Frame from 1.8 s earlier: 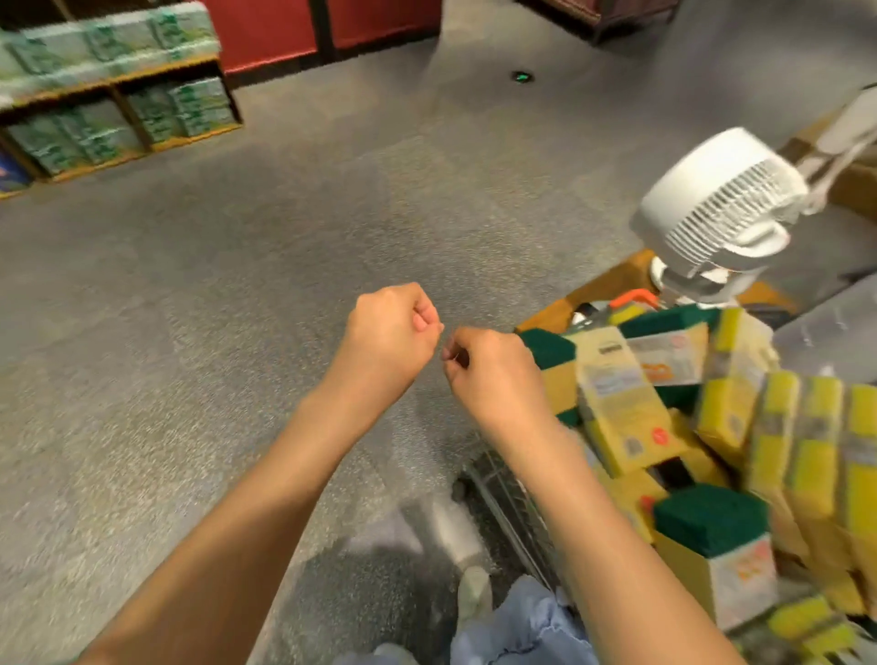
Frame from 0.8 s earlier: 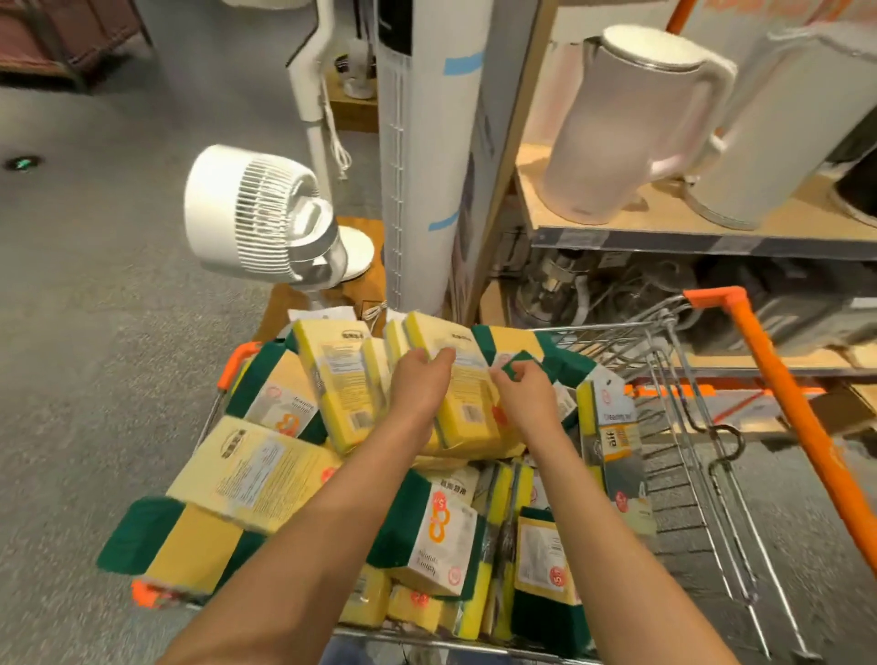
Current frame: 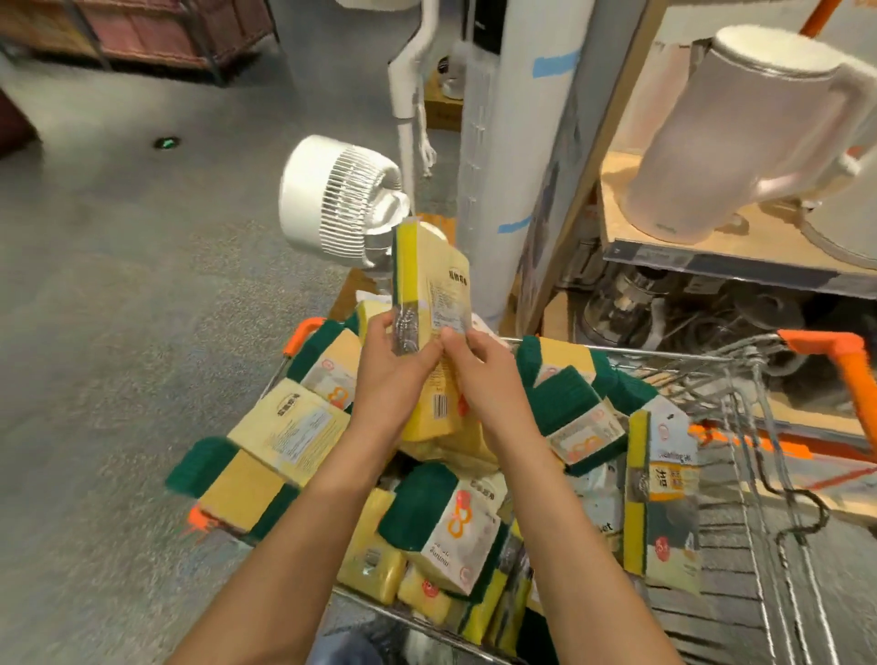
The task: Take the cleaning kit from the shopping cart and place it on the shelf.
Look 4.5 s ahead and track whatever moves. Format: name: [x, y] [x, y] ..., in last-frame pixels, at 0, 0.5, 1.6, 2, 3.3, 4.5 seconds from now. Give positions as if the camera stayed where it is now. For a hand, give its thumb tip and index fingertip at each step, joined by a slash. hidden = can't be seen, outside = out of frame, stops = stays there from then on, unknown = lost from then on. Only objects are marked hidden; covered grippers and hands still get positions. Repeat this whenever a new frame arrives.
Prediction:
yellow cleaning set pack: [432, 322] [118, 463] outside outside outside outside
left hand: [446, 336]/[417, 309] [153, 533]/[71, 491] outside outside outside outside
right hand: [442, 326]/[436, 325] [30, 561]/[76, 502] outside outside outside outside

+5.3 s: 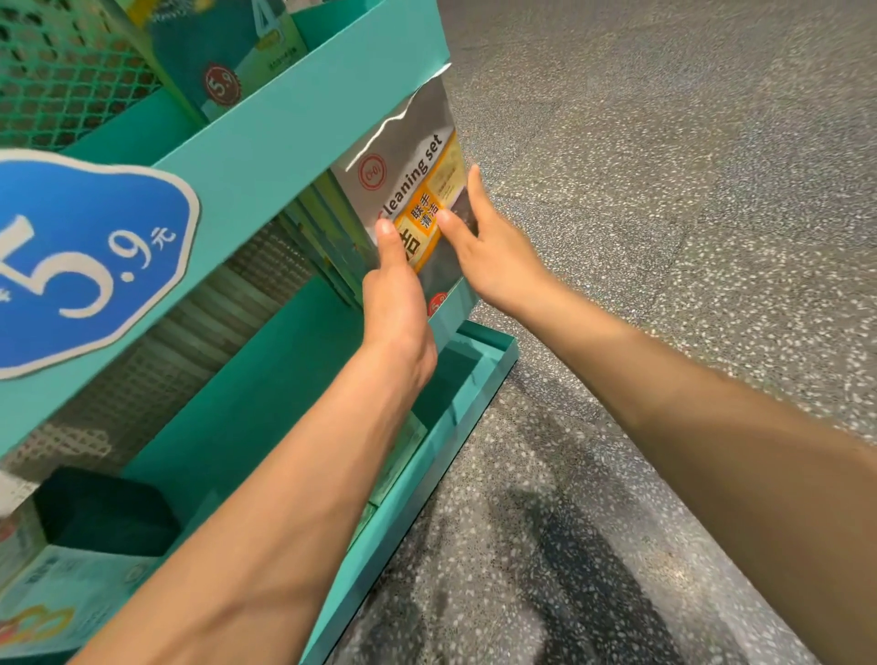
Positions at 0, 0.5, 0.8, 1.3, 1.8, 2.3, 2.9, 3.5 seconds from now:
yellow cleaning set pack: [408, 199] [426, 214] stops
left hand: [388, 217]/[442, 225] [453, 272]/[453, 293] [526, 257]/[530, 282] unknown
right hand: [435, 207]/[469, 159] [495, 273]/[498, 262] [668, 238]/[646, 225] unknown

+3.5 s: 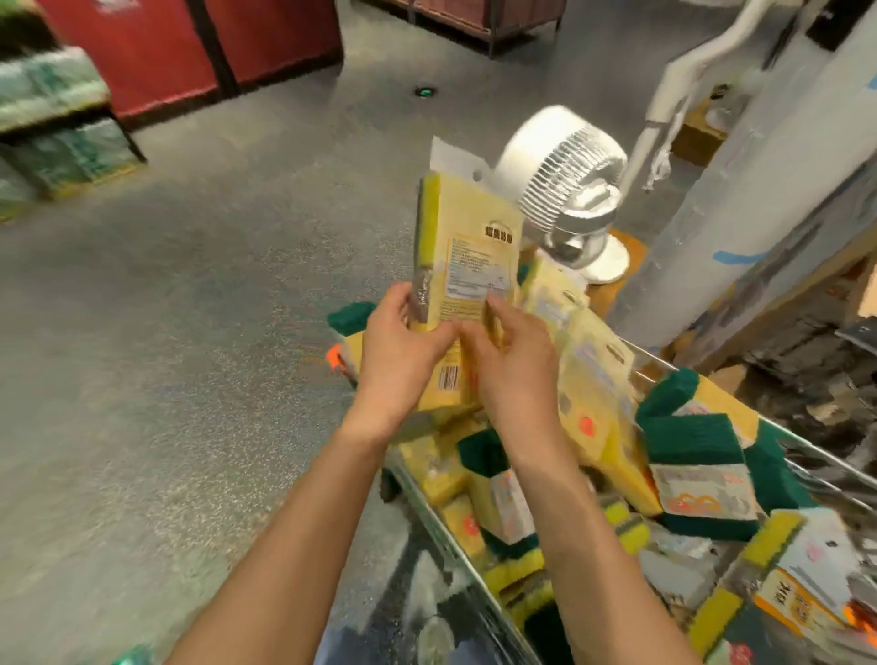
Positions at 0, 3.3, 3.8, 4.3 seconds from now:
yellow cleaning set pack: [466, 281] hidden hidden outside

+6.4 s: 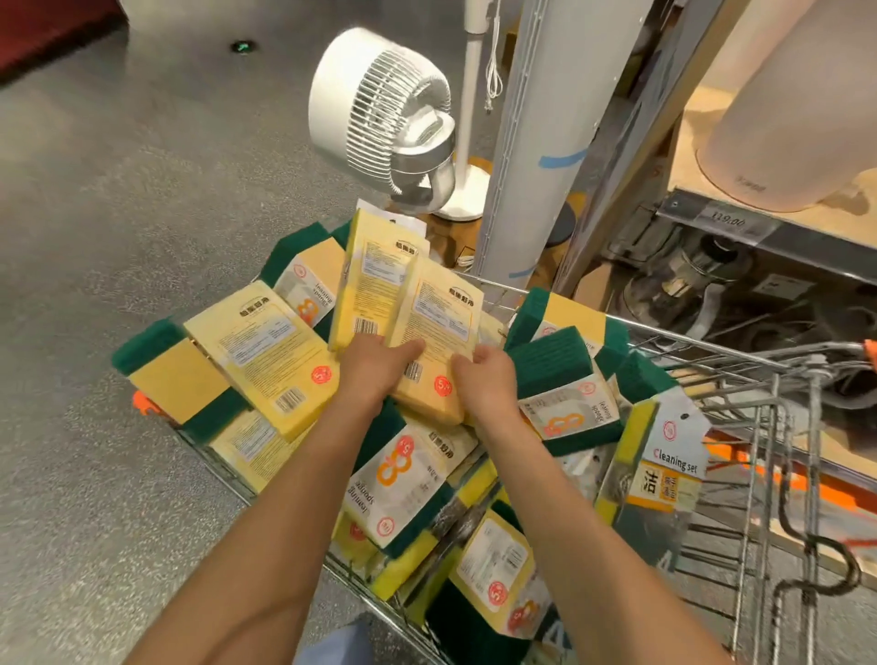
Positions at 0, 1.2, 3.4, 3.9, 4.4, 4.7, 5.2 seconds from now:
yellow cleaning set pack: [436, 336] outside outside outside outside outside outside
right hand: [458, 353]/[452, 348] outside outside unknown

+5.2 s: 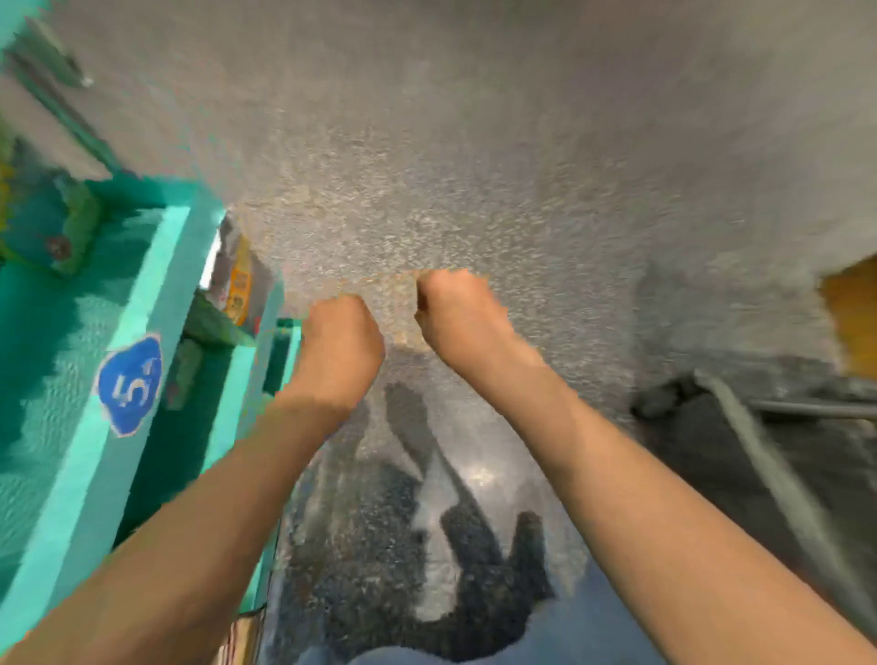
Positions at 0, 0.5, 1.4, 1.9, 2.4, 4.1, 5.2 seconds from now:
yellow cleaning set pack: hidden hidden hidden hidden hidden [253, 463] [168, 384]

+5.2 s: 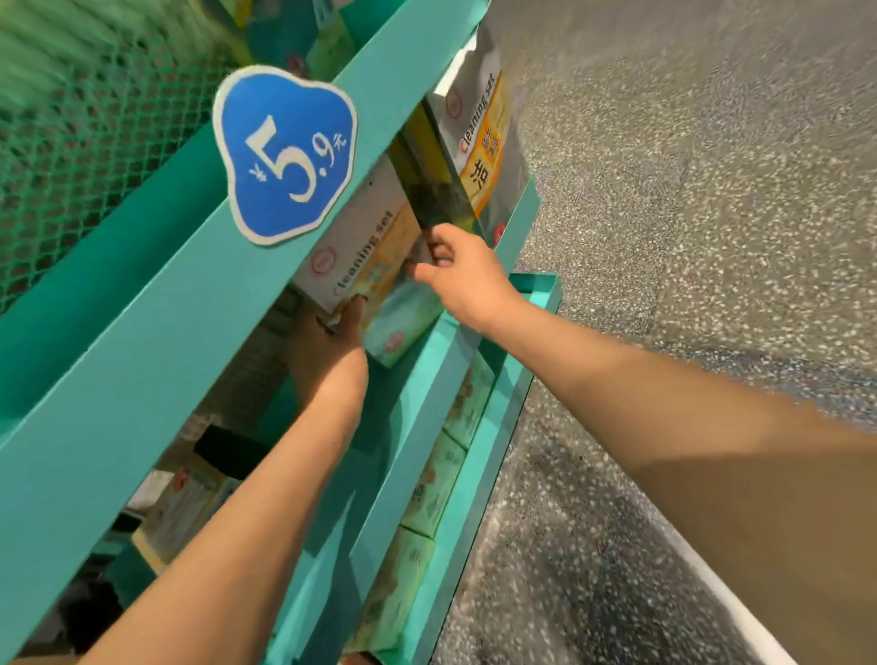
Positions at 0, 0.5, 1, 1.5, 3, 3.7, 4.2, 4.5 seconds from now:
yellow cleaning set pack: [367, 261] [363, 252] [359, 248] [385, 256] hidden hidden hidden hidden
left hand: [363, 289]/[339, 291] [379, 291]/[379, 278] [379, 290]/[396, 295] [462, 327]/[456, 329] unknown
right hand: [411, 270]/[414, 257] [419, 275]/[415, 278] [412, 294]/[414, 285] [608, 287]/[582, 273] unknown

